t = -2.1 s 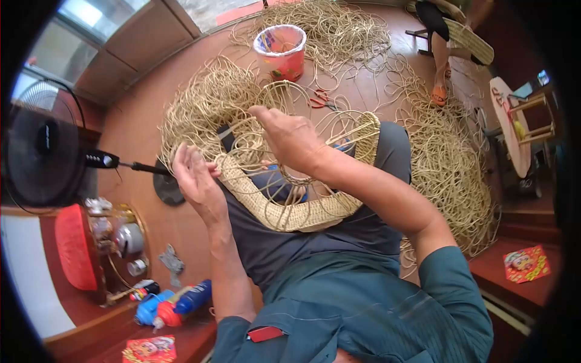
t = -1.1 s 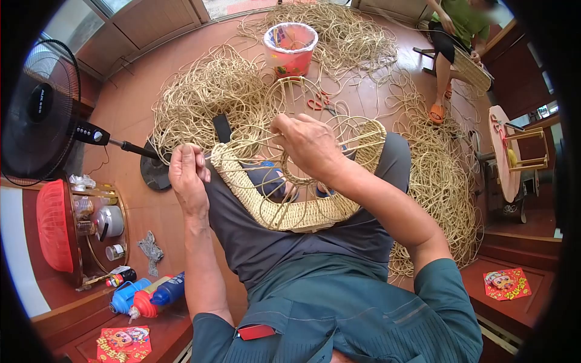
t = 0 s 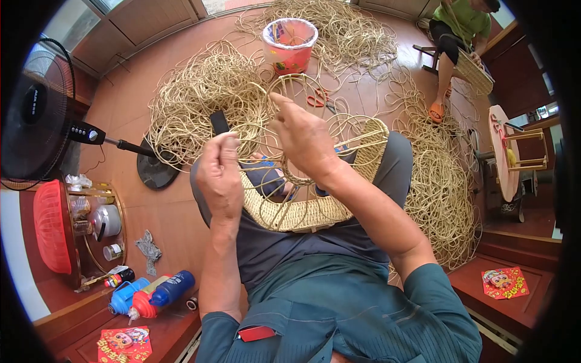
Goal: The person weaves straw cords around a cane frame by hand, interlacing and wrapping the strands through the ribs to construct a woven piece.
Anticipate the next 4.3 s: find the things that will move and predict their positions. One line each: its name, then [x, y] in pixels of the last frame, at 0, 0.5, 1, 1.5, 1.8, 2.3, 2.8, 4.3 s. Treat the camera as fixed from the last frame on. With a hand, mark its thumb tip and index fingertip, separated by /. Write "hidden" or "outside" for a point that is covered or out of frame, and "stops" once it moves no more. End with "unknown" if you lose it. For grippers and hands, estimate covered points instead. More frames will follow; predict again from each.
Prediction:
straw cord: [254, 125] [300, 98] [284, 103] [293, 101] [323, 119] [323, 93] [336, 122] [322, 101]
left hand: [230, 140]/[235, 135] [292, 136]/[294, 129] [296, 126]/[294, 123] [296, 131]/[295, 127] [306, 133]/[306, 128] [319, 128]/[317, 125] [326, 131]/[324, 120] [319, 128]/[317, 125]
right hand: [273, 121]/[276, 93] [315, 122]/[313, 115] [299, 113]/[288, 83] [306, 113]/[302, 80] [346, 125]/[340, 114] [345, 114]/[341, 89] [345, 131]/[350, 113] [334, 126]/[326, 91]

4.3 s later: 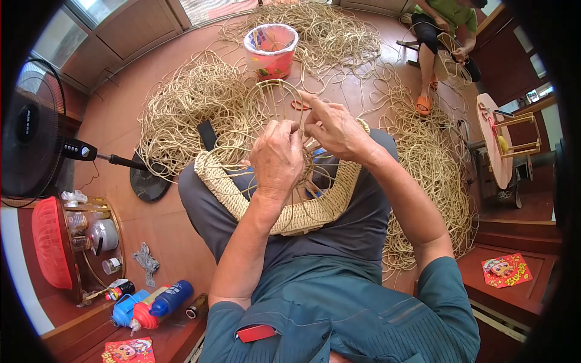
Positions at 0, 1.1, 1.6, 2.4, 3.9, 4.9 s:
straw cord: [298, 104] [298, 108] [302, 98] [267, 120] [253, 132] [254, 129]
left hand: [296, 131]/[294, 129] [284, 106]/[282, 102] [288, 108]/[291, 94] [256, 133]/[256, 119] [245, 140]/[242, 126] [246, 140]/[241, 115]
right hand: [311, 128]/[302, 94] [297, 145]/[291, 117] [290, 147]/[290, 125] [286, 155]/[277, 131] [275, 149]/[267, 129] [257, 135]/[266, 125]

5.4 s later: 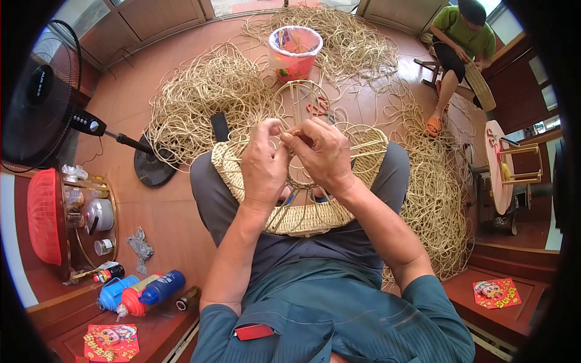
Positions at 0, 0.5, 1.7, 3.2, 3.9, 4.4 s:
straw cord: [281, 132] [277, 131] [280, 128] [302, 120] [303, 117] [305, 124]
left hand: [282, 141]/[278, 122] [274, 134]/[272, 131] [272, 136]/[265, 111] [298, 125]/[296, 123] stops
right hand: [286, 138]/[295, 137] [285, 133]/[288, 131] [288, 136]/[292, 129] [319, 118]/[317, 94] [308, 113]/[310, 99] [314, 123]/[305, 85]

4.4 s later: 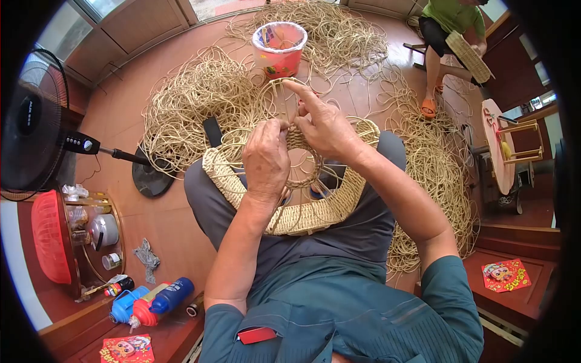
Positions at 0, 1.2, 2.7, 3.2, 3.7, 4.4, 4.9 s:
partly woven cane frame: [293, 163] [294, 163] [301, 173] stops
long straw cord: hidden hidden [429, 200] [411, 189] [456, 157] [390, 200] [371, 206]
left hand: [283, 129]/[283, 125] [281, 132]/[283, 126] [165, 178]/[174, 177] [174, 173]/[182, 176] [335, 205]/[338, 185] [283, 237]/[277, 241] [124, 202]/[130, 200]
right hand: [300, 120]/[286, 83] [300, 135]/[295, 126] [428, 195]/[427, 193] [402, 193]/[411, 183] [449, 174]/[449, 166] [460, 146]/[459, 143] [485, 185]/[486, 181]

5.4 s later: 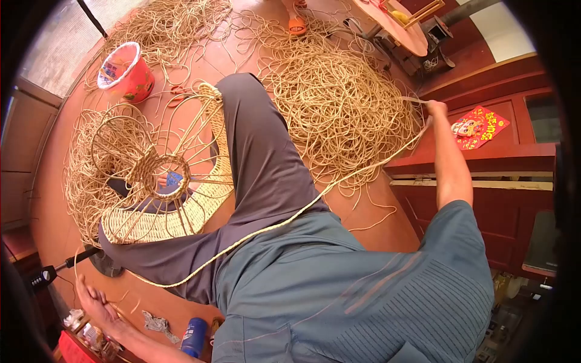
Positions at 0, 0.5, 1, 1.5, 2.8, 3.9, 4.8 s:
long straw cord: [277, 224] [224, 243] [202, 139] [182, 169] [236, 128] [220, 125] [208, 124]
left hand: [79, 282]/[81, 275] [195, 201]/[200, 212] [165, 209]/[177, 218] [161, 201]/[171, 208] [138, 149]/[131, 135] [119, 165]/[116, 162] [107, 165]/[99, 158]
right hand: [427, 102]/[431, 104] [214, 204]/[194, 190] [271, 94]/[259, 74] [195, 166]/[180, 157] [161, 128]/[163, 134] [143, 154]/[133, 145] [137, 151]/[127, 147]

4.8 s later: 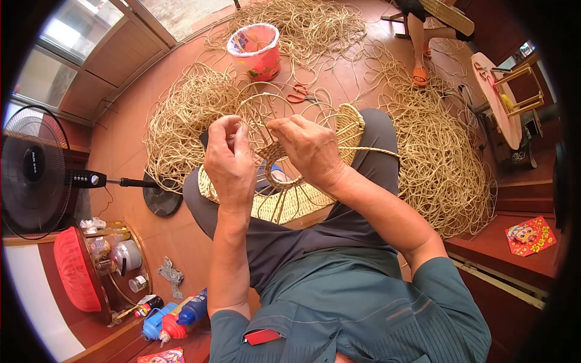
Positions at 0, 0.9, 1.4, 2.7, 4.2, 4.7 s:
left hand: [247, 130]/[240, 120] [254, 138]/[252, 130] [256, 150]/[255, 145] [252, 121]/[249, 129] [257, 140]/[258, 129] [256, 144]/[253, 140]
right hand: [281, 134]/[274, 126] [279, 134]/[274, 129] [279, 138]/[276, 133] [270, 143]/[271, 138] [269, 133]/[275, 123] [268, 136]/[273, 124]

